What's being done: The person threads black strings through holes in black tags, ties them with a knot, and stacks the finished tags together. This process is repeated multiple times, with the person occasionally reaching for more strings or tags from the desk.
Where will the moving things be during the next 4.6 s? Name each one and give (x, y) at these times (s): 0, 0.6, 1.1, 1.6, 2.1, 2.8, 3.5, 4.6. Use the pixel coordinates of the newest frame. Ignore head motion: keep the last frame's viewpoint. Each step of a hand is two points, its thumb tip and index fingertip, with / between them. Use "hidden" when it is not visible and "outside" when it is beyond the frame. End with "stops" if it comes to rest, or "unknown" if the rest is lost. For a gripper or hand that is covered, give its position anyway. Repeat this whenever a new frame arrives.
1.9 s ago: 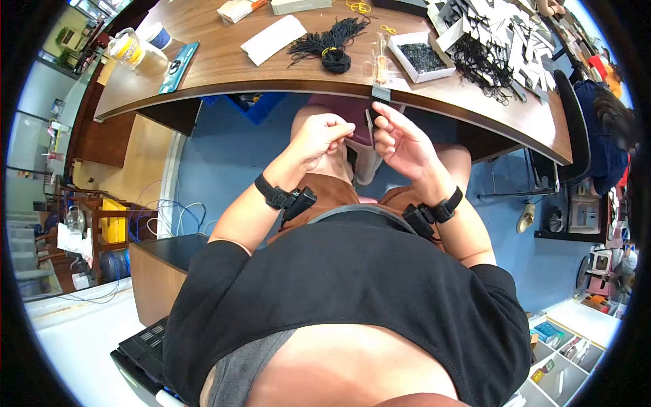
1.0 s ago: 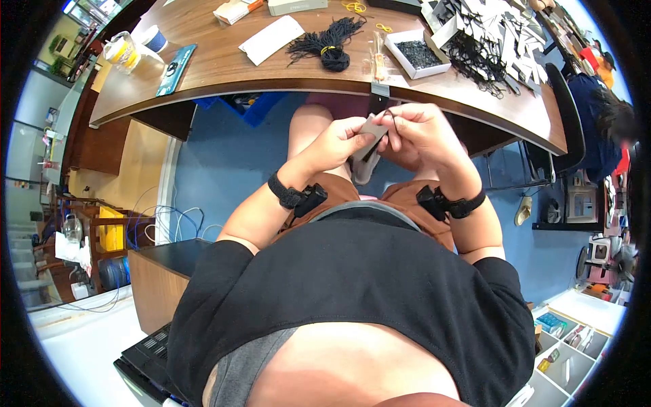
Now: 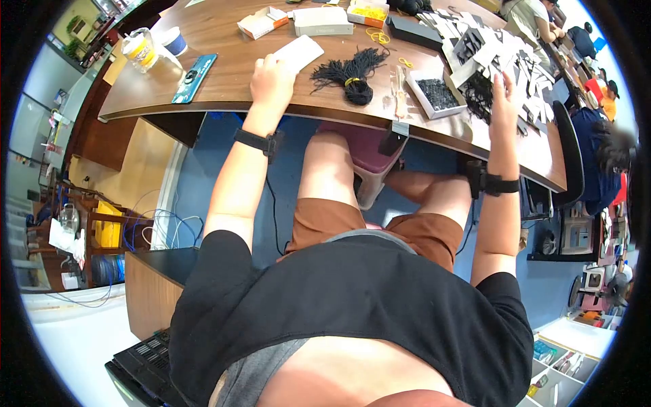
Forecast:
grey paper hang tag: (420, 123) (440, 61) stops
grey paper hang tag: (299, 53) (394, 161) (398, 152) (399, 141) stops
black string: hidden hidden hidden hidden (379, 112) (395, 172) (416, 154) (400, 126)
left hand: (290, 71)/(283, 65) (385, 168)/(386, 165) (388, 145)/(385, 146) (373, 139)/(370, 134) (353, 110)/(356, 80) (393, 141)/(403, 147) (414, 153)/(418, 159) (397, 139)/(399, 139)
right hand: (494, 76)/(500, 72) (397, 153)/(394, 154) (403, 143)/(409, 147) (374, 98)/(377, 97) (400, 133)/(400, 131) (400, 207)/(404, 205) (425, 157)/(421, 146) (444, 89)/(445, 87)

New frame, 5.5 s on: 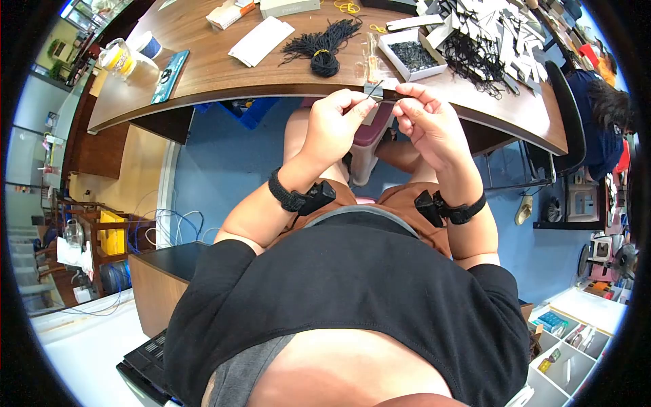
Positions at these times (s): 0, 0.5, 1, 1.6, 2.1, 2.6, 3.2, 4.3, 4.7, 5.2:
black string: (374, 90) (378, 106) (375, 105) (374, 107) (379, 102) (369, 117) (373, 123) (375, 118) (380, 120) (381, 116)
small black safety pin: (395, 101) (381, 108) (376, 106) (377, 105) hidden hidden hidden hidden hidden hidden
left hand: (370, 106)/(372, 104) (375, 114)/(377, 114) (369, 116)/(370, 116) (365, 115)/(367, 113) (358, 109)/(355, 117) (376, 124)/(380, 120) (374, 129)/(375, 126) (372, 122)/(371, 120) stops
right hand: (405, 102)/(397, 89) (386, 114)/(382, 109) (381, 109)/(377, 108) (387, 110)/(384, 96) (399, 111)/(401, 104) (386, 115)/(387, 110) (376, 130)/(383, 124) (379, 125)/(382, 121) (388, 124)/(389, 118) (387, 121)/(391, 115)

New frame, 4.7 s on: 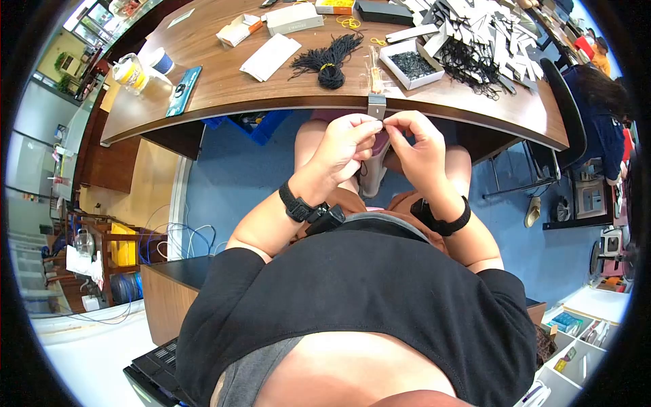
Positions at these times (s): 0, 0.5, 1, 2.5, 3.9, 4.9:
black string: (384, 124) (384, 121) (400, 126) (391, 121) (377, 118) (377, 118)
left hand: (376, 124)/(378, 126) (375, 123)/(378, 125) (394, 130)/(397, 126) (368, 125)/(371, 125) (368, 118)/(366, 117) (376, 127)/(376, 127)
right hand: (390, 127)/(391, 122) (390, 125)/(393, 119) (405, 128)/(405, 127) (409, 120)/(409, 119) (382, 117)/(381, 121) (382, 111)/(382, 104)

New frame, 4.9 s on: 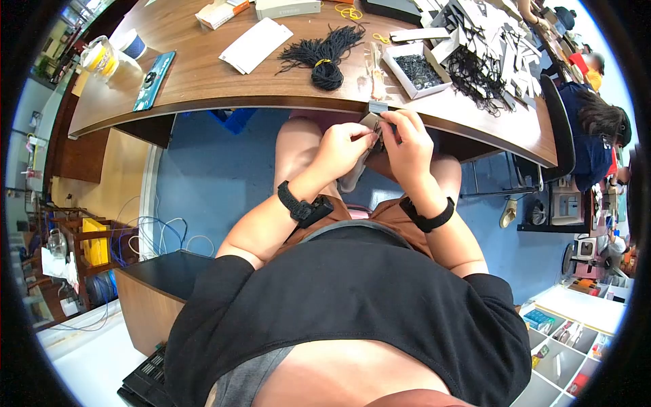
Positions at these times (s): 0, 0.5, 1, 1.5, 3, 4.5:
grey paper hang tag: (370, 121) (369, 126) (373, 147) (373, 151) (371, 188) hidden
black string: (377, 129) (377, 130) (374, 135) (375, 134) (433, 133) hidden
left hand: (374, 138)/(373, 138) (373, 139)/(373, 141) (367, 145)/(368, 148) (361, 152)/(362, 155) (377, 160)/(394, 183) (359, 168)/(356, 143)
right hand: (384, 124)/(386, 116) (384, 130)/(389, 124) (381, 140)/(387, 138) (380, 129)/(378, 131) (469, 104)/(455, 106) (378, 143)/(368, 144)

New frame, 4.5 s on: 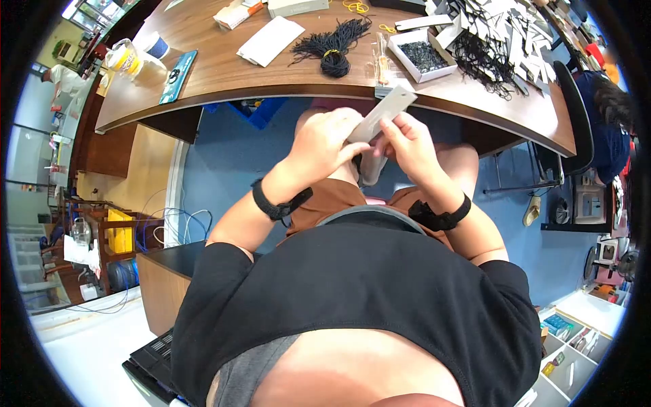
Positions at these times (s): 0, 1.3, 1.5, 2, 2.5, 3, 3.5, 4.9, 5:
black string: hidden hidden hidden (381, 112) (381, 139) (390, 105) (392, 116) (357, 128) (360, 129)
left hand: (364, 146)/(361, 122) (345, 101)/(342, 95) (331, 87)/(326, 50) (326, 80)/(323, 54) (374, 108)/(389, 111) (391, 115)/(403, 120) (385, 120)/(398, 130) (369, 101)/(378, 105) (371, 100)/(380, 105)
right hand: (381, 121)/(372, 123) (354, 73)/(355, 66) (346, 70)/(347, 68) (404, 110)/(406, 111) (388, 171)/(392, 169) (406, 109)/(400, 108) (401, 121)/(392, 116) (443, 36)/(445, 33) (428, 50)/(429, 48)

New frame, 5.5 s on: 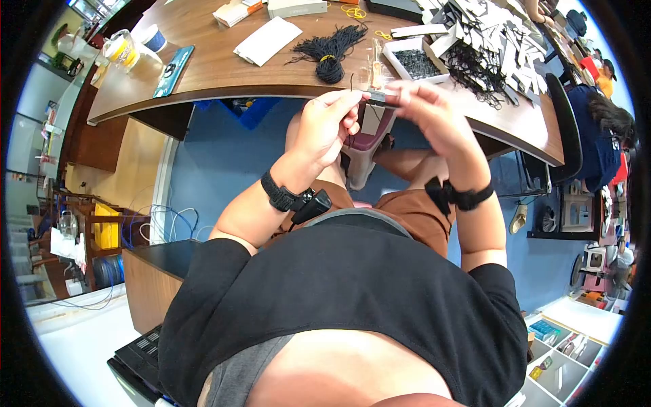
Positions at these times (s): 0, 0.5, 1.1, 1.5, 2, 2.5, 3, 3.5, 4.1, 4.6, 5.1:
black string: (352, 89) (364, 97) (378, 107) (377, 107) (380, 109) (381, 114) (380, 120) (388, 125) (386, 111) (388, 130) (376, 133)
small black safety pin: hidden (383, 140) (389, 106) (396, 109) (388, 113) (379, 120) (380, 125) (389, 124) hidden hidden hidden
left hand: (355, 96)/(366, 96) (351, 97)/(363, 92) (373, 116)/(378, 118) (371, 116)/(377, 117) (376, 119)/(381, 119) (380, 131)/(377, 135) (378, 134)/(379, 143) (380, 135)/(380, 133) (371, 122)/(365, 122) (378, 128)/(383, 134) (379, 139)/(381, 138)
right hand: (403, 97)/(396, 96) (391, 144)/(391, 145) (406, 102)/(401, 102) (411, 110)/(400, 100) (398, 113)/(396, 108) (383, 121)/(379, 122) (388, 125)/(386, 103) (394, 126)/(392, 125) (404, 115)/(406, 109) (394, 143)/(395, 135) (386, 139)/(387, 138)

